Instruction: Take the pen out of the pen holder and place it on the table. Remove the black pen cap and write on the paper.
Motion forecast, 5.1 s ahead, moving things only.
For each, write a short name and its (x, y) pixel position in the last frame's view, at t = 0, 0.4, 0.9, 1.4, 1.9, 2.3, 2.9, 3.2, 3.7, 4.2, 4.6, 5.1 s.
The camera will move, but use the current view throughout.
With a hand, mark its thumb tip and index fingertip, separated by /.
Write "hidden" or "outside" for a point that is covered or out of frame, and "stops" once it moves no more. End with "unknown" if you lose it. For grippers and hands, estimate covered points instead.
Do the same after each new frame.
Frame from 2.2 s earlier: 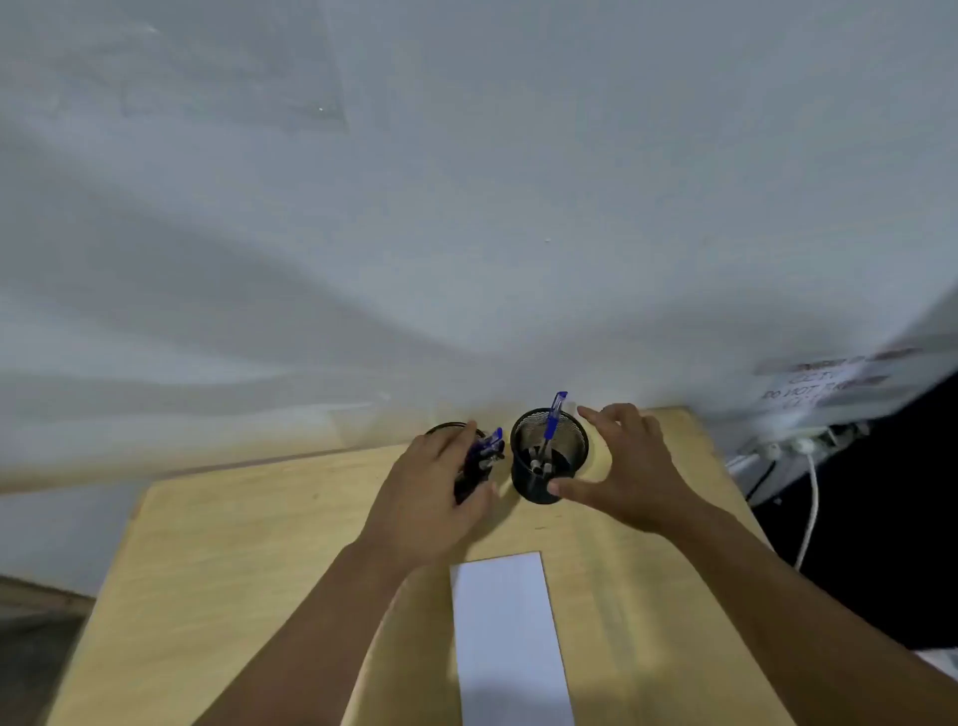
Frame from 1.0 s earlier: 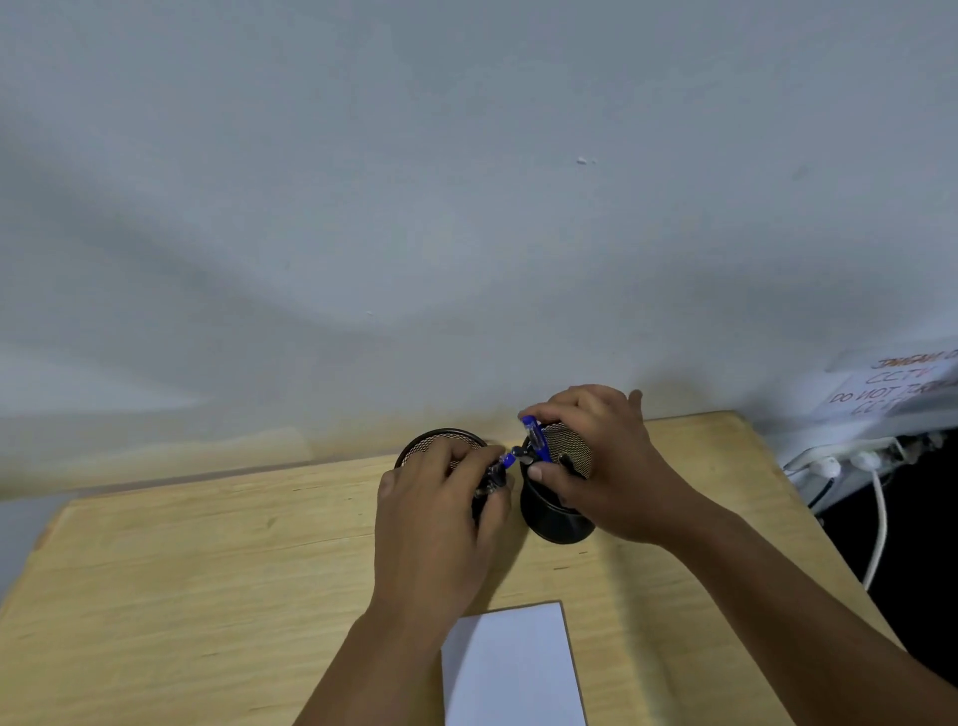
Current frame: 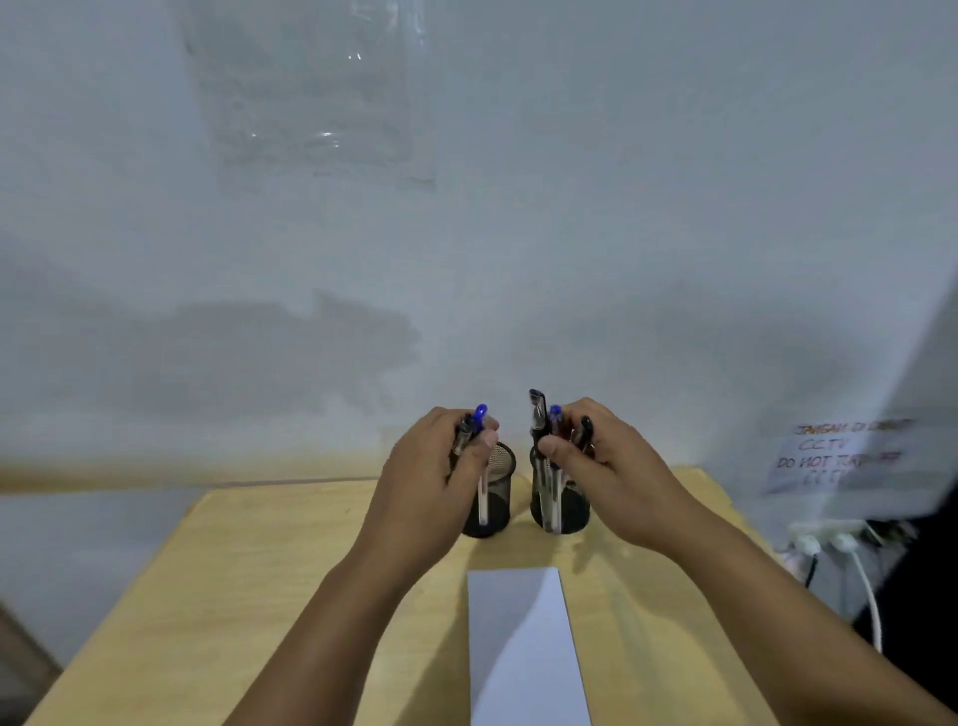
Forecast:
bunch of black and blue pens: (476, 457) (404, 657) (360, 701) stops
black pen with barcode label: (540, 457) (461, 644) (405, 717) (391, 722) (412, 694) (500, 660) (541, 647) (548, 665) (568, 712) (594, 668) (571, 573) (567, 546)
black gel pen: (581, 442) (483, 635) (410, 716) (408, 654) stops
blue gel pen: (557, 464) (467, 672) (384, 692) (376, 715) stops
black pen cap: hidden hidden hidden (402, 631) (408, 611) (449, 604) (467, 573) (443, 595) (449, 587) stops
left hand: (486, 426)/(495, 430) (438, 566)/(413, 603) (382, 600)/(374, 606) (353, 639)/(367, 610) (377, 634)/(385, 583) (445, 608)/(457, 583) (457, 580)/(465, 567) (441, 587)/(441, 590) (521, 696)/(501, 630) outside/(519, 662) outside/(519, 666) outside/(514, 675)
right hand: (544, 435)/(549, 448) (453, 586)/(453, 601) (383, 616)/(417, 619) (391, 663)/(405, 647) (408, 649)/(407, 656) (471, 622)/(449, 632) (521, 614)/(511, 631) (535, 623)/(523, 593) (549, 662)/(533, 633) (569, 653)/(563, 605) (527, 587)/(520, 572) (523, 572)/(530, 568)

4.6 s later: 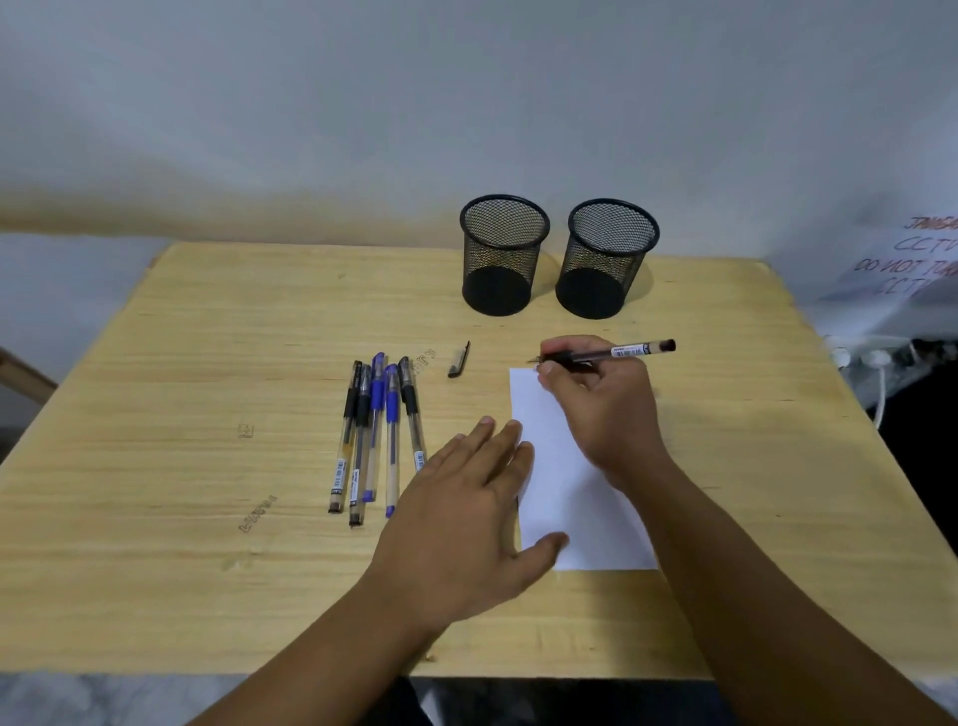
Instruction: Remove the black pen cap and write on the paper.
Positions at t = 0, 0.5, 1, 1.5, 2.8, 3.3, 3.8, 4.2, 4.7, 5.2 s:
black pen with barcode label: (603, 353) (601, 327) (591, 344) (582, 346) (588, 344) (592, 343) (588, 342) (612, 337) (654, 341) (672, 373)
left hand: (561, 533)/(531, 436) (557, 535)/(524, 444) (554, 523)/(519, 429) (554, 524)/(518, 434) (555, 526)/(522, 435) (554, 525)/(520, 435) (554, 525)/(520, 435) (556, 523)/(520, 432) (563, 516)/(528, 415) (484, 381)/(475, 354)
right hand: (549, 364)/(544, 348) (545, 351)/(552, 348) (531, 360)/(546, 359) (525, 362)/(540, 364) (529, 360)/(540, 365) (530, 362)/(544, 365) (533, 363)/(546, 365) (551, 350)/(562, 355) (590, 354)/(594, 343) (612, 375)/(605, 368)

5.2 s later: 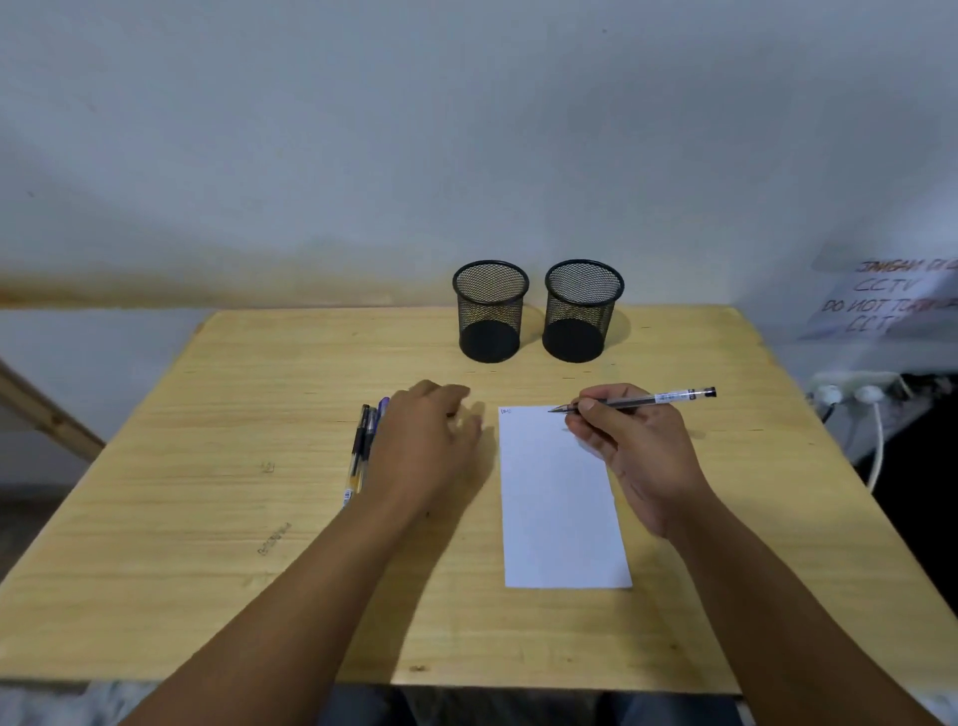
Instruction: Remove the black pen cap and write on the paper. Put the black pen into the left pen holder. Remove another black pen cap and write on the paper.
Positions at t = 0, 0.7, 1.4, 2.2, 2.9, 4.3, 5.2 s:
black pen with barcode label: (635, 401) (632, 398) (578, 423) (564, 408) (541, 281) (503, 297) (503, 297)
black gel pen: (413, 451) (413, 451) (413, 451) (413, 451) (413, 451) (413, 451) (468, 439)
black pen cap: (465, 406) (483, 417) (491, 444) (503, 444) hidden (525, 282) (525, 282)
black pen cap: hidden hidden hidden hidden hidden (410, 404) (442, 405)
left hand: (474, 415)/(467, 393) (469, 424)/(481, 416) (481, 452)/(495, 443) (496, 457)/(504, 446) (501, 347)/(439, 302) (407, 383)/(419, 379) (441, 387)/(438, 387)
right hand: (583, 406)/(577, 400) (573, 408)/(582, 400) (521, 443)/(526, 433) (523, 438)/(527, 426) (562, 276)/(561, 283) (411, 438)/(418, 434) (466, 446)/(456, 423)

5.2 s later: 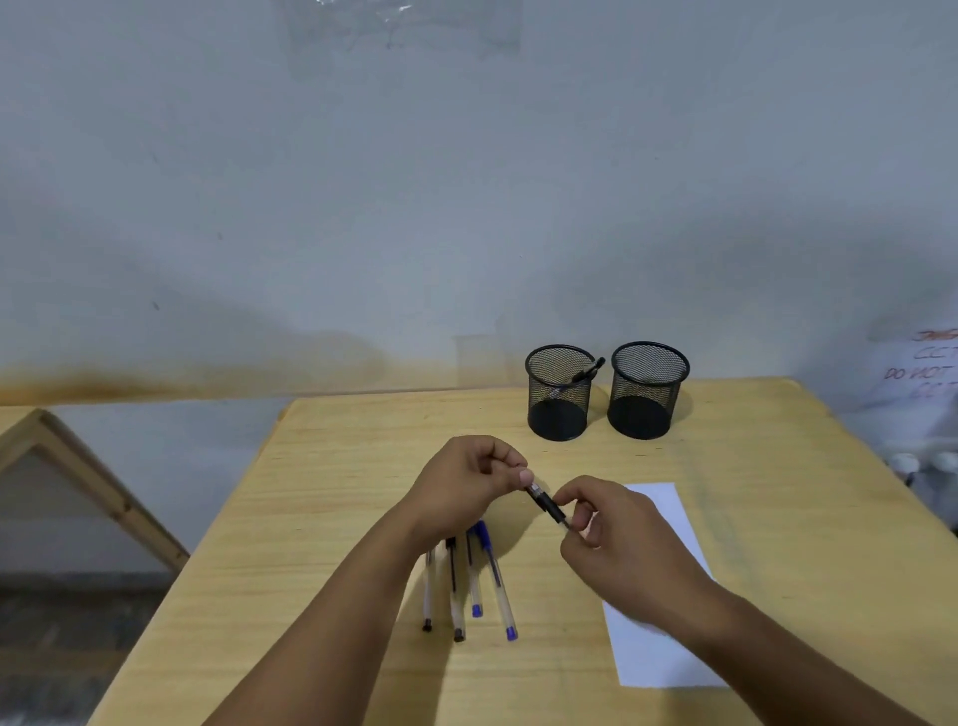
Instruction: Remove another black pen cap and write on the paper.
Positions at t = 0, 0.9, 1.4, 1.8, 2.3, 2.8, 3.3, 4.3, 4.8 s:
black gel pen: (566, 524) (656, 531) (692, 565) (687, 533) (684, 460) (659, 451) (650, 452) (731, 477) (744, 529)
black pen cap: (534, 489) (594, 505) (532, 480) (539, 497) stops
left hand: (532, 471)/(528, 471) (584, 483)/(586, 480) (538, 477)/(536, 467) (607, 541)/(584, 491) (632, 579)/(582, 497) (633, 581)/(582, 496) (633, 581)/(582, 496) (633, 583)/(584, 507) (557, 501)/(545, 471)
right hand: (563, 531)/(551, 507) (614, 516)/(604, 524) (640, 521)/(624, 490) (656, 499)/(631, 479) (635, 471)/(628, 467) (613, 479)/(617, 475) (609, 479)/(612, 478) (652, 481)/(655, 476) (649, 528)/(651, 520)

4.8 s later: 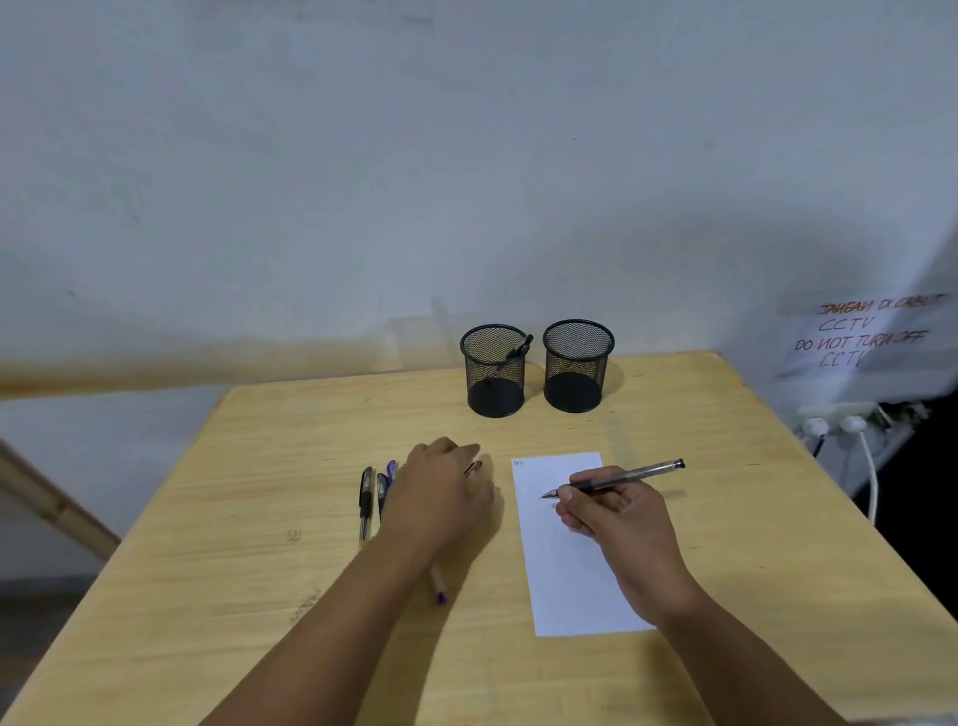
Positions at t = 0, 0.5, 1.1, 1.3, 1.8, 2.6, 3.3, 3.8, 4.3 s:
black gel pen: (615, 479) (630, 476) (651, 477) (661, 482) (669, 494) (729, 546) outside outside outside
black pen cap: (473, 467) (474, 462) (537, 478) (548, 482) (568, 481) (647, 515) (900, 570) outside outside
left hand: (486, 473)/(478, 445) (478, 463)/(490, 462) (517, 479)/(514, 470) (527, 488)/(523, 476) (554, 494)/(543, 483) (633, 525)/(627, 512) (849, 556)/(851, 550) outside outside
right hand: (567, 492)/(569, 485) (579, 488)/(582, 480) (593, 490)/(600, 476) (600, 495)/(607, 480) (609, 501)/(613, 485) (654, 540)/(672, 529) (900, 590)/(888, 582) outside outside

